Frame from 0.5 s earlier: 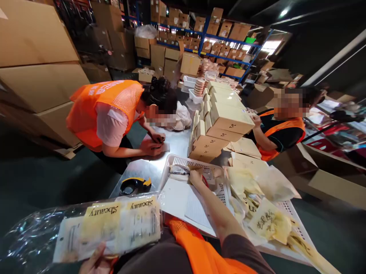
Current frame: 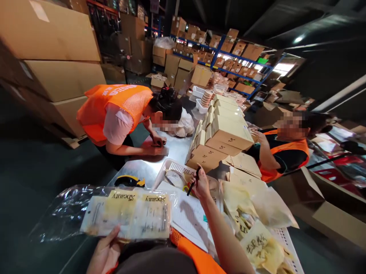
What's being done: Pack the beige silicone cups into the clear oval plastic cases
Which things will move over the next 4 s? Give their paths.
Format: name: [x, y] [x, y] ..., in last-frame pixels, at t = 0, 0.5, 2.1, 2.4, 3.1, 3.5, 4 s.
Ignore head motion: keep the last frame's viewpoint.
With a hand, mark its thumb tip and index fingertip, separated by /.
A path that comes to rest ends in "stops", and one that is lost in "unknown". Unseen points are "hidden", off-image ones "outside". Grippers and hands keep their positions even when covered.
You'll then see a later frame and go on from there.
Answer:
clear plastic bag of yellow packets: [109, 217] [127, 217] [126, 215] [121, 214] [122, 213] [121, 214] [119, 215]
black marker pen: [193, 182] hidden [180, 185] [150, 217] [156, 210] [156, 206] [159, 200]

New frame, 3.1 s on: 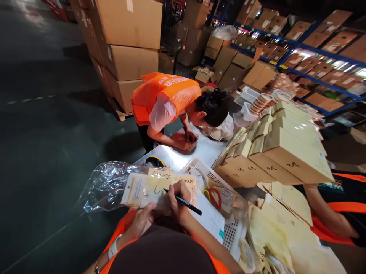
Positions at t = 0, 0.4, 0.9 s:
black marker pen: [183, 202] [183, 198] [187, 194]
right hand: [169, 186]/[172, 198] [170, 185]/[174, 197] [175, 181]/[177, 192]

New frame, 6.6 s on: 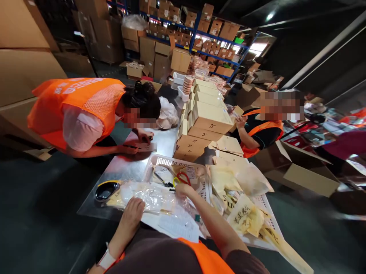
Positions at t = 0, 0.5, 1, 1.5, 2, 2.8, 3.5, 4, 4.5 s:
black marker pen: hidden [165, 184] [159, 192] [157, 203] [178, 198] [175, 202] [173, 171] stops
yellow and black tape dispenser: [108, 190] [108, 190] [108, 190] [108, 190] [108, 190] [108, 190] [109, 187] [76, 228] [94, 234]
left hand: [140, 209]/[148, 204] [140, 216]/[144, 221] [150, 207]/[151, 194] [157, 205]/[155, 198] [149, 201]/[149, 199] [148, 198]/[153, 208] [110, 191]/[110, 188] [72, 238]/[78, 239] outside/[62, 272]

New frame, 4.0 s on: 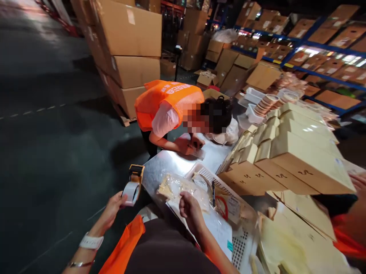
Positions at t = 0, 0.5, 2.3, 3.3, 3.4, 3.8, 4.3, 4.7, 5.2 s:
clear plastic bag of yellow packets: [180, 190] [180, 190] [180, 190] [180, 190] [180, 190] [180, 190] [180, 190] [188, 188] [174, 189]
yellow and black tape dispenser: [133, 186] [142, 201] [129, 222] [155, 177] [157, 173] [162, 168] stops
small strip of clear tape: hidden hidden hidden [68, 228] [74, 224] [129, 208] hidden hidden hidden
left hand: [132, 192]/[131, 195] [115, 220]/[124, 212] [86, 242]/[101, 234] [41, 242]/[57, 226] [51, 237]/[67, 221] [123, 209]/[128, 199] [162, 175]/[158, 167] [171, 168]/[169, 170] [159, 174]/[159, 175]
right hand: [183, 194]/[179, 195] [143, 217]/[141, 197] [141, 224]/[130, 213] unknown

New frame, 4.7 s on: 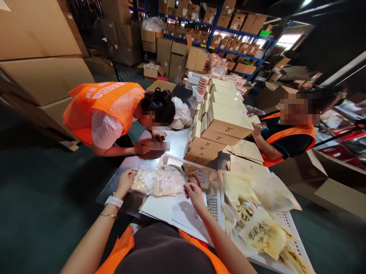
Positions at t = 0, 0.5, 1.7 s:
clear plastic bag of yellow packets: [158, 182] [147, 190] [150, 184]
left hand: [137, 172]/[136, 175] [124, 185]/[126, 185] [131, 185]/[127, 180]
right hand: [184, 182]/[185, 188] [153, 186]/[154, 186] [161, 198]/[160, 181]

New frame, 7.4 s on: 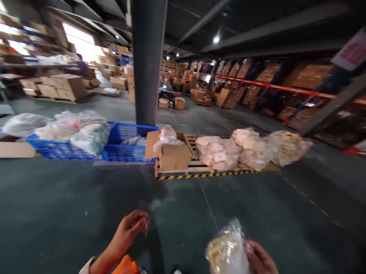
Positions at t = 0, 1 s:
clear plastic bag of yellow packets: [228, 250] [93, 170]
left hand: [149, 216]/[148, 218] [40, 155]/[49, 155]
right hand: [229, 233]/[228, 237] [101, 164]/[100, 165]

